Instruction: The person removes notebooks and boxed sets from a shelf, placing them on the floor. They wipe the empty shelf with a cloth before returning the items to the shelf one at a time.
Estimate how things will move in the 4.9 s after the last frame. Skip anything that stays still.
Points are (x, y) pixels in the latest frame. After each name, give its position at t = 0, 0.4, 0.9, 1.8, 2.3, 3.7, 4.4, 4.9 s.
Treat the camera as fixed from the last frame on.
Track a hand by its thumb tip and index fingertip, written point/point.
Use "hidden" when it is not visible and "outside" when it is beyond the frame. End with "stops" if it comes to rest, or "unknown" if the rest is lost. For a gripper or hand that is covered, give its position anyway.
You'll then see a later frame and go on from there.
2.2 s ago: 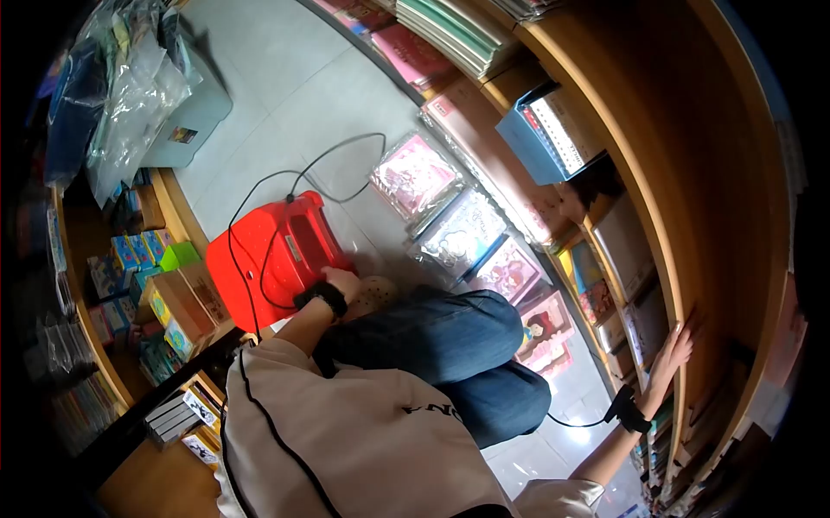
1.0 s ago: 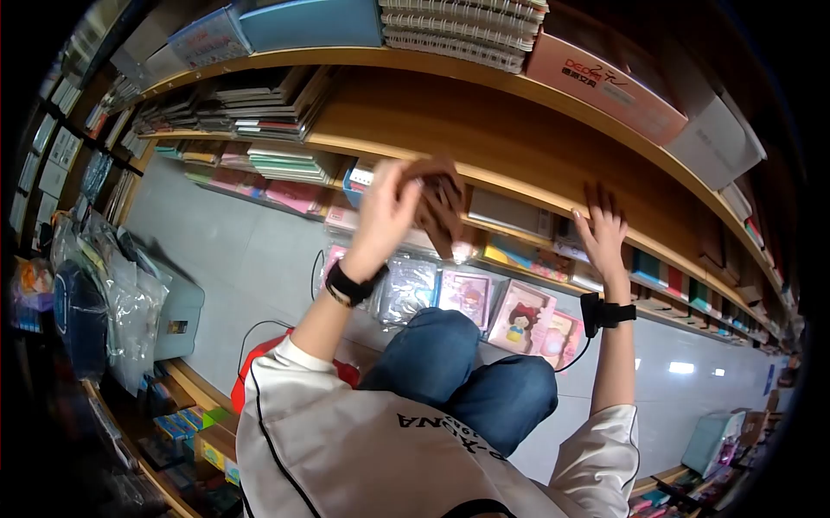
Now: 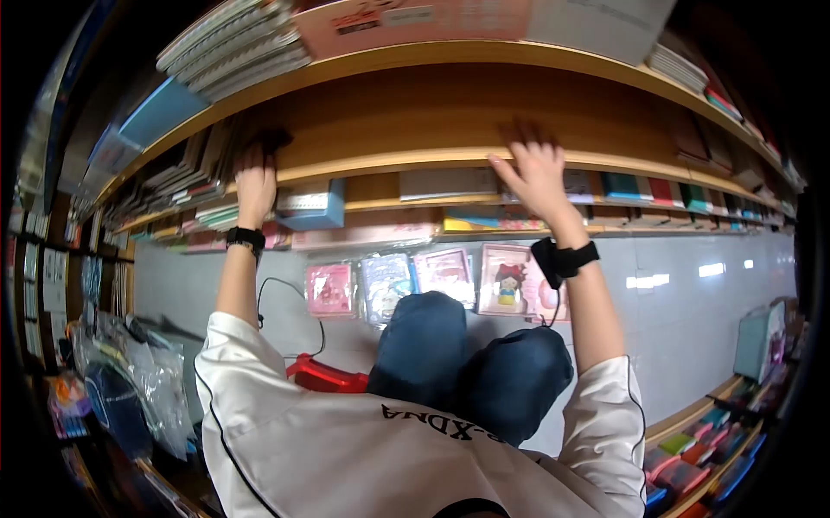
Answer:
brown cloth: (266, 144) (498, 127) (489, 113) (614, 97) (482, 69) (278, 127) hidden hidden
left hand: (270, 155)/(259, 138) (517, 138)/(507, 137) (369, 128)/(359, 101) (369, 124)/(355, 106) (375, 121)/(362, 98) (237, 157)/(229, 147) (258, 145)/(248, 136) (248, 158)/(243, 136)
right hand: (494, 158)/(509, 137) (522, 141)/(527, 137) (460, 124)/(469, 104) (616, 99)/(621, 86) (486, 72)/(490, 58) (239, 177)/(251, 160) (303, 83)/(296, 67) (514, 48)/(507, 25)

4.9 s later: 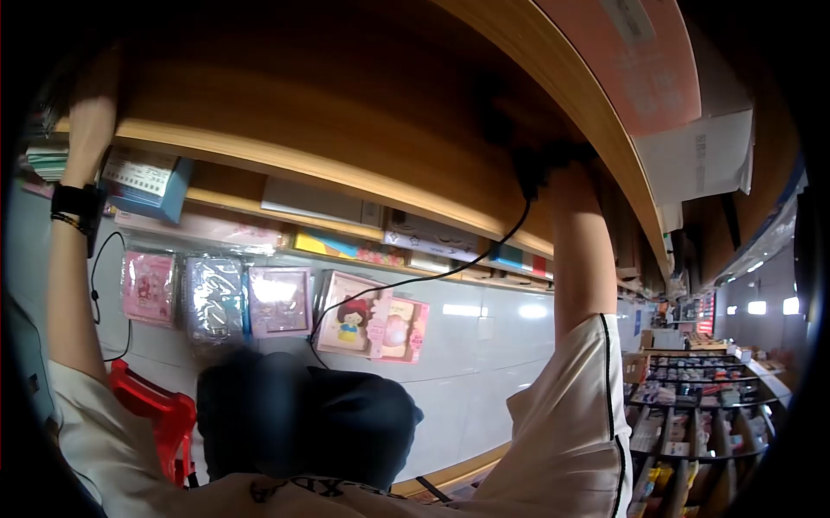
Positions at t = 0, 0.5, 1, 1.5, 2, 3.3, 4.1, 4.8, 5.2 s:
brown cloth: hidden hidden hidden (213, 58) (567, 180) (123, 116) (50, 111) (432, 282) (554, 254)
left hand: (100, 81)/(112, 42) (104, 80)/(117, 39) (117, 57)/(122, 42) (111, 89)/(112, 44) (96, 79)/(109, 42) (48, 155)/(75, 124) unknown
right hand: (497, 85)/(503, 58) (548, 111)/(559, 88) (361, 19)/outside (218, 78)/(228, 43) (568, 153)/(576, 138) (198, 158)/(189, 111) (61, 147)/(54, 133) (401, 234)/(446, 205) (495, 237)/(519, 220)

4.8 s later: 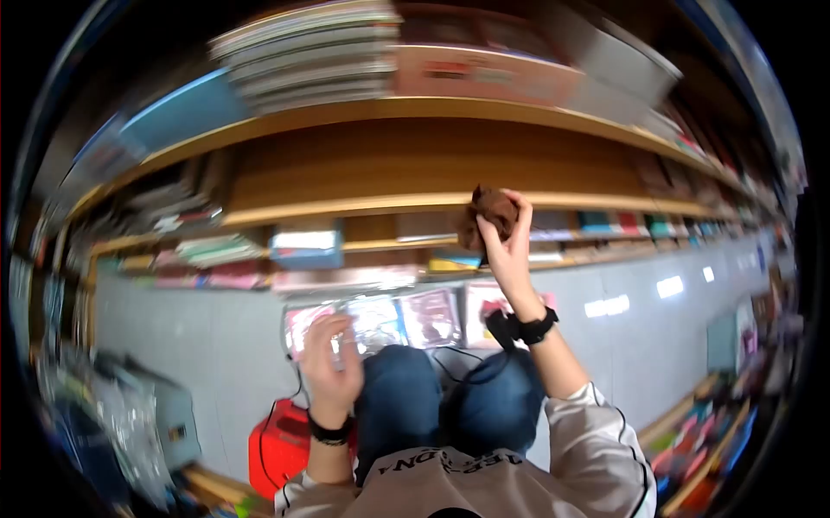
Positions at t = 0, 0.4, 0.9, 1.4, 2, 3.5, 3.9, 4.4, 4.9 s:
brown cloth: (486, 216) (576, 193) (599, 324) (537, 391) hidden (537, 394) stops
pink paw-print boxed set: (535, 315) (535, 315) (535, 315) (535, 315) (537, 316) (597, 333) (639, 245) (627, 179) (617, 168)
left hand: (348, 338)/(346, 322) (334, 356)/(333, 341) (229, 340)/(229, 326) (411, 188)/(417, 162) (345, 125)/(335, 107) (394, 149)/(383, 132) (405, 155)/(400, 139) (403, 155)/(399, 136) (411, 156)/(409, 138)
right hand: (485, 216)/(505, 192) (557, 204)/(566, 185) (602, 318)/(604, 310) (536, 390)/(543, 391) (552, 330)/(552, 337) (617, 361)/(618, 357) (679, 280)/(669, 268) (645, 203)/(670, 194) (603, 176)/(624, 160)

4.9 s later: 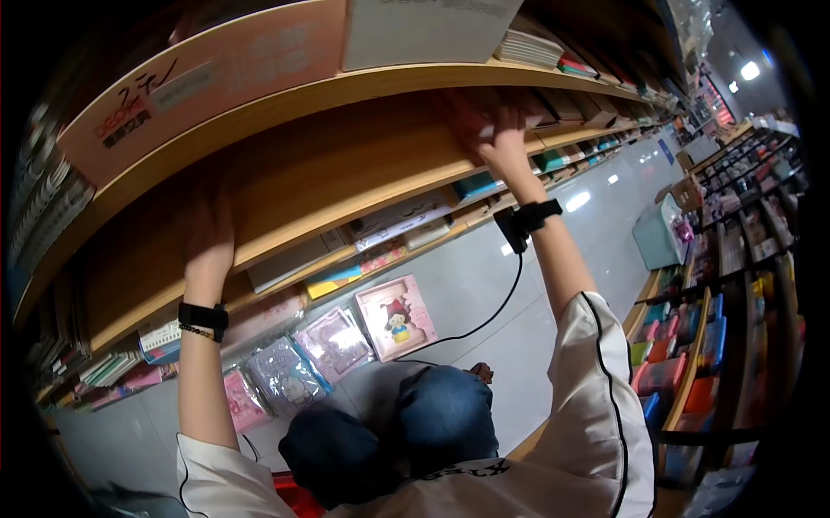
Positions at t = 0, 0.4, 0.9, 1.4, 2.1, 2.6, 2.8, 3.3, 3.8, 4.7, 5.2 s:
pink paw-print boxed set: (484, 119) (484, 114) hidden hidden hidden (500, 111) stops
pink Snow White boxed sets: (396, 319) (396, 319) (396, 319) (396, 317) (416, 325) (426, 329) (453, 323) (537, 284) (453, 213) (425, 123) (424, 121)
left hand: (221, 202)/(216, 180) (213, 206)/(209, 178) (204, 208)/(208, 177) (188, 191)/(179, 173) (406, 342)/(393, 330) (421, 352)/(407, 337) (445, 350)/(428, 332) (512, 349)/(478, 301) (431, 296)/(376, 253) (408, 158)/(377, 164) (399, 146)/(370, 127)
right hand: (468, 134)/(491, 107) (467, 125)/(488, 99) (483, 196)/(500, 177) (424, 327)/(421, 321) (437, 339)/(432, 332) (450, 343)/(447, 335) (477, 343)/(477, 329) (568, 332)/(575, 304) (537, 237)/(511, 236) (473, 134)/(479, 129) (449, 162)/(473, 130)

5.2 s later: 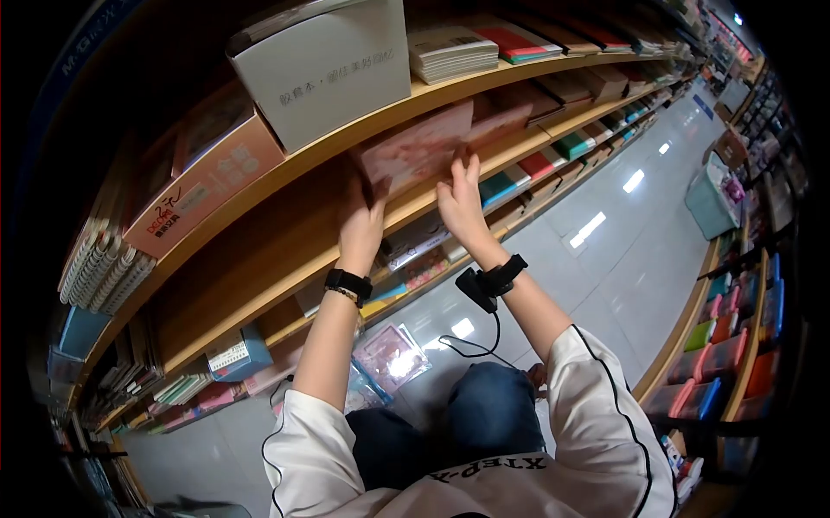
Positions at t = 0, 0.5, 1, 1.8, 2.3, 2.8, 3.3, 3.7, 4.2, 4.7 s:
pink Snow White boxed sets: (415, 146) (421, 148) (433, 137) stops
stack of boxed sets with purple top: (390, 357) (390, 357) (390, 357) (392, 357) (391, 358) (427, 342) (350, 313) (313, 246) (327, 219) (338, 205)
left hand: (386, 179)/(364, 166) (383, 173)/(362, 168) (366, 340)/(365, 336) (394, 394)/(373, 370) (392, 396)/(371, 372) (367, 383)/(372, 371) (343, 422)/(274, 355) (290, 314)/(247, 291) (291, 276)/(266, 266) (310, 262)/(280, 254)
right hand: (445, 179)/(460, 143) (459, 167)/(469, 136) (450, 304)/(450, 305) (402, 347)/(416, 349) (407, 358)/(411, 350) (445, 340)/(440, 329) (384, 313)/(378, 300) (335, 228)/(323, 241) (356, 256)/(361, 200) (373, 222)/(381, 197)

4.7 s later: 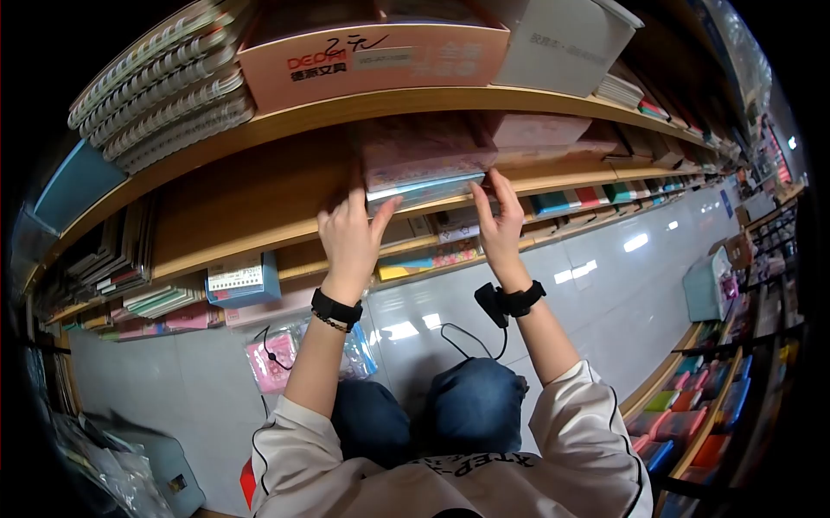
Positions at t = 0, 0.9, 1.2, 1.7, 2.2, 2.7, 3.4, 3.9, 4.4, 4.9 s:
stack of boxed sets with purple top: (423, 158) (430, 153) (439, 149) (456, 143) hidden hidden hidden hidden hidden hidden
stack of plastic-wrapped lavender and blue notebooks: (344, 352) (344, 352) (344, 352) (344, 352) (339, 348) (342, 351) (358, 356) (354, 356) (349, 355) (365, 367)
left hand: (398, 201)/(361, 182) (388, 188)/(354, 167) (382, 196)/(345, 165) (313, 371)/(311, 363) (322, 374)/(313, 376) (337, 371)/(318, 371) (355, 379)/(327, 372) (343, 373)/(315, 368) (341, 371)/(318, 367) (336, 382)/(346, 377)
right hand: (475, 187)/(489, 167) (473, 180)/(486, 164) (471, 179)/(486, 163) (356, 331)/(367, 317) (348, 356)/(366, 348) (353, 341)/(364, 341) (372, 343)/(377, 345) (364, 343)/(369, 344) (358, 338)/(366, 338) (365, 360)/(369, 348)

